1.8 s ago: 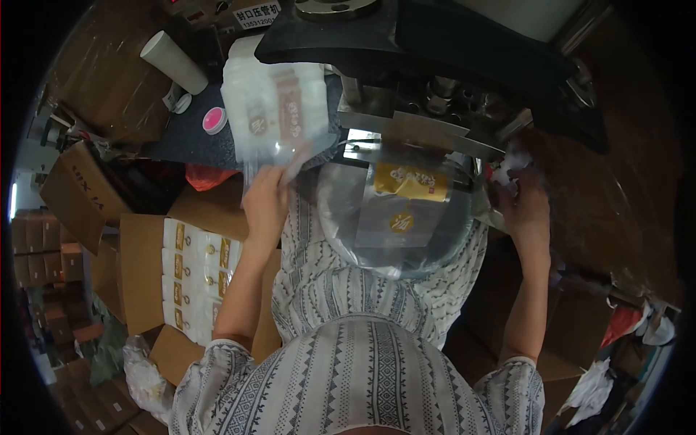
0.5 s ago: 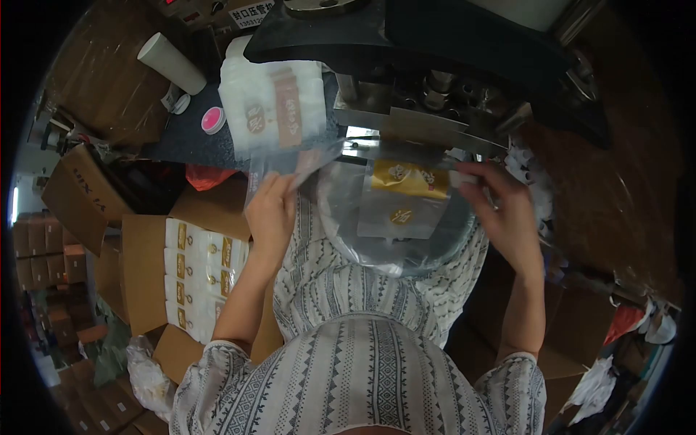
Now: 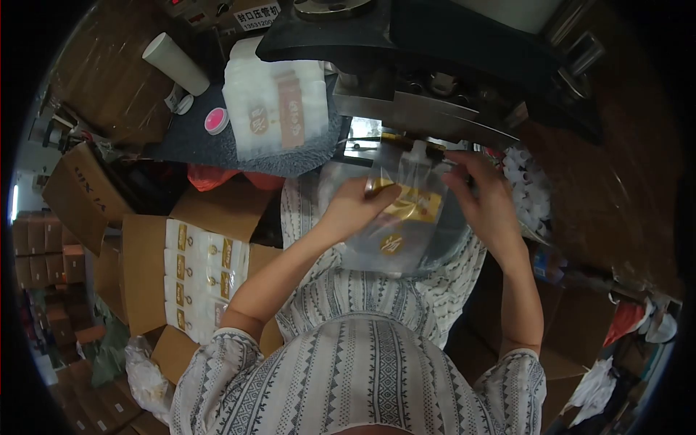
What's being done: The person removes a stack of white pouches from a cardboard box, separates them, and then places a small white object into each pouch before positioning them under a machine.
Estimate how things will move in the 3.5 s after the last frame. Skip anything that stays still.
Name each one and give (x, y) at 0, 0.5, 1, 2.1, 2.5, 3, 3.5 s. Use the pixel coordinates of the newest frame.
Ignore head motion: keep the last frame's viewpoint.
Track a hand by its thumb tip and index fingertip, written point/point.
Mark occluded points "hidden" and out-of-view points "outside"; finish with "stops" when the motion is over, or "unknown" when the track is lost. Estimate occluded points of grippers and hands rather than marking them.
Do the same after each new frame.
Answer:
translucent pouch with gold label: (277, 112) (287, 132) (312, 176) (397, 205) (397, 205) hidden hidden
translucent pouch with gold label: hidden hidden (280, 107) (278, 110) (311, 179) (402, 212) (416, 202)
left hand: (393, 195)/(393, 191) (311, 164)/(298, 134) (305, 192)/(307, 187) (318, 144)/(295, 114) (311, 196)/(314, 184) (399, 174)/(400, 179) (174, 246)/(327, 193)
right hand: (447, 179)/(447, 156) (507, 193)/(512, 180) (503, 185)/(502, 175) (498, 181)/(497, 173) (412, 189)/(410, 170) (452, 190)/(454, 170) unknown

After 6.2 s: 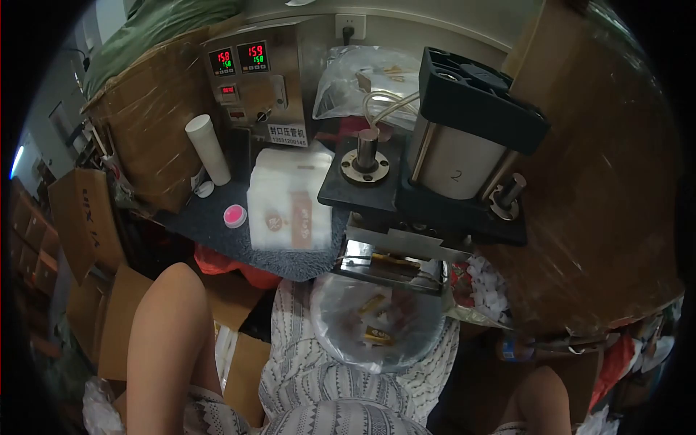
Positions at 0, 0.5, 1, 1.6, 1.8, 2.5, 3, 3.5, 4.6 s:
translucent pouch with gold label: (289, 220) (289, 220) (292, 229) (298, 253) (320, 279) (387, 312) (386, 303) hidden hidden
translucent pouch with gold label: hidden hidden hidden hidden (295, 223) (295, 223) (300, 244) (316, 279) (388, 302)
translucent pouch with gold label: hidden hidden hidden hidden hidden hidden hidden (297, 222) (300, 236)

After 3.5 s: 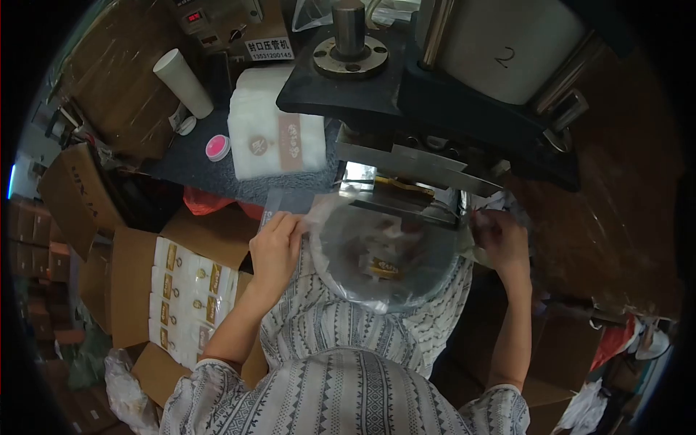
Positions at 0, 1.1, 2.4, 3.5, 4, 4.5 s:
translucent pouch with gold label: (304, 212) (395, 237) hidden hidden hidden hidden
translucent pouch with gold label: (278, 145) (288, 160) (394, 239) hidden hidden hidden
translucent pouch with gold label: hidden hidden (290, 178) (392, 248) (392, 240) (392, 240)
translucent pouch with gold label: hidden hidden hidden (278, 143) (292, 172) (324, 215)
left hand: (302, 224)/(301, 219) (308, 200)/(295, 171) (305, 212)/(302, 181) (388, 225)/(384, 236) (313, 207)/(302, 177) (315, 232)/(316, 224)
right hand: (485, 231)/(481, 216) (491, 235)/(488, 225) (492, 228)/(495, 213) (452, 227)/(458, 209) (484, 217)/(488, 204) (450, 230)/(453, 217)

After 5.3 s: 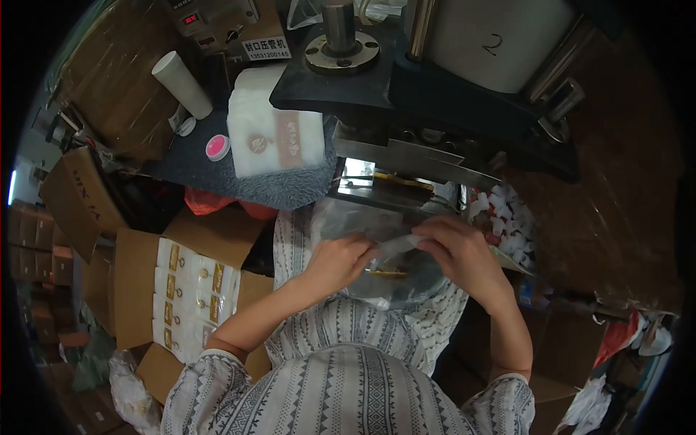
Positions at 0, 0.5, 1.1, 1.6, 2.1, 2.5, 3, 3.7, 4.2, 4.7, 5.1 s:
translucent pouch with gold label: (381, 248) (396, 243) (389, 243) hidden hidden hidden hidden hidden hidden hidden hidden
translucent pouch with gold label: (277, 141) (277, 141) (318, 216) (370, 252) (392, 239) (393, 240) hidden hidden hidden hidden hidden
translucent pouch with gold label: hidden hidden (276, 140) (276, 140) (276, 140) (284, 157) (307, 212) (388, 243) (385, 236) (385, 236) hidden
translucent pouch with gold label: hidden hidden hidden hidden hidden hidden (270, 137) (270, 137) (274, 143) (276, 183) (327, 221)
small white plastic spout: hidden hidden (405, 220) (402, 247) (400, 237) (399, 229) (397, 220) hidden hidden hidden hidden
small white plastic spout: hidden hidden hidden hidden hidden hidden (418, 231) hidden hidden (392, 230) hidden
left hand: (377, 254)/(372, 249) (383, 205)/(381, 215) (310, 235)/(314, 226) (352, 258)/(351, 254) (392, 208)/(393, 219) (323, 205)/(298, 167) (294, 227)/(296, 220) (385, 218)/(385, 227) (298, 126)/(291, 106) (291, 212)/(290, 190) (323, 243)/(327, 235)
right hand: (425, 242)/(424, 224) (477, 214)/(478, 200) (419, 232)/(418, 212) (418, 250)/(404, 233) (473, 218)/(474, 205) (480, 214)/(488, 203) (417, 241)/(426, 222) (449, 224)/(458, 207) (499, 231)/(503, 219) (496, 223)/(498, 210) (399, 243)/(399, 224)

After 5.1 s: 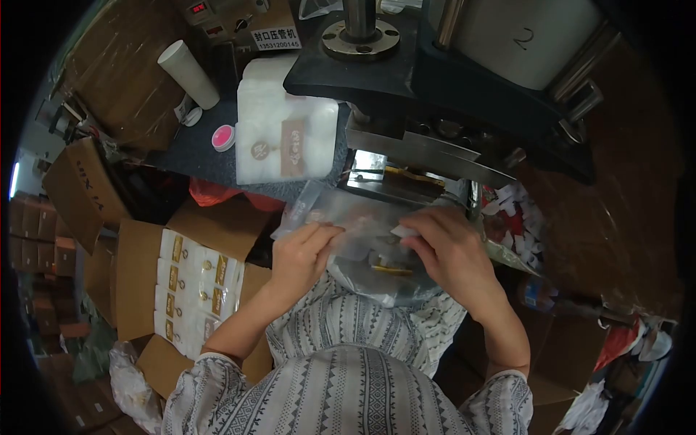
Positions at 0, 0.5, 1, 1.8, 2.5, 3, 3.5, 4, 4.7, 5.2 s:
translucent pouch with gold label: (337, 215) (403, 236) (401, 235) hidden hidden hidden hidden hidden hidden hidden
translucent pouch with gold label: (284, 149) (284, 149) (288, 183) (401, 236) (401, 222) hidden hidden hidden hidden hidden
translucent pouch with gold label: hidden hidden hidden (286, 151) (305, 202) (386, 240) (399, 237) (399, 237) hidden hidden
translucent pouch with gold label: hidden hidden hidden hidden (286, 146) (286, 146) (286, 146) (312, 207) (402, 230) (402, 230)
translucent pouch with gold label: hidden hidden hidden hidden hidden hidden hidden (287, 145) (287, 145) (294, 180)
small white plastic spout: hidden hidden hidden hidden (498, 208) (416, 229) hidden hidden hidden hidden
left hand: (332, 238)/(336, 230) (399, 202)/(399, 210) (290, 209)/(290, 193) (385, 191)/(386, 193) (298, 217)/(303, 207) (370, 248)/(374, 242) (369, 183)/(363, 177) (315, 221)/(317, 214) (368, 192)/(358, 182) (297, 204)/(302, 183)
right hand: (410, 241)/(412, 221) (478, 216)/(483, 198) (455, 220)/(457, 206) (492, 208)/(499, 193) (491, 215)/(500, 201) (413, 240)/(418, 217) (504, 218)/(509, 208) (438, 230)/(439, 210) (499, 218)/(509, 201) (504, 220)/(505, 214)

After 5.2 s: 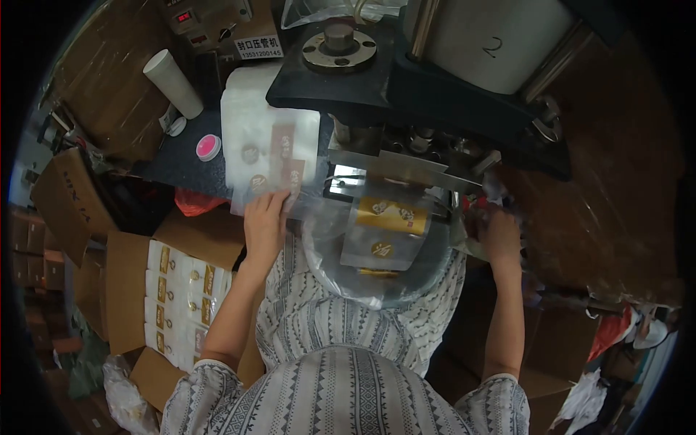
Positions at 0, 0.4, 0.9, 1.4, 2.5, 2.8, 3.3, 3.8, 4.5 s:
translucent pouch with gold label: (277, 187) (313, 219) (384, 241) (385, 239) hidden hidden hidden hidden hidden
translucent pouch with gold label: hidden (270, 153) (270, 153) (275, 190) (384, 238) (384, 238) hidden hidden hidden
translucent pouch with gold label: hidden hidden hidden hidden (271, 153) (278, 190) (375, 239) (381, 240) (387, 226)
translucent pouch with gold label: hidden hidden hidden hidden hidden hidden (271, 150) (271, 150) (283, 165)
left hand: (281, 211)/(285, 190) (321, 234)/(322, 226) (381, 203)/(383, 213) (284, 212)/(281, 195) (321, 183)/(310, 171) (280, 216)/(280, 201) (355, 252)/(355, 245) (367, 249)/(363, 245) (305, 207)/(291, 175)
right hand: (486, 218)/(487, 212) (412, 233)/(406, 216) (458, 221)/(462, 199) (477, 216)/(480, 209) (480, 210)/(482, 200) (464, 218)/(469, 210) (402, 226)/(413, 218) (414, 232)/(421, 219) (491, 227)/(496, 217)

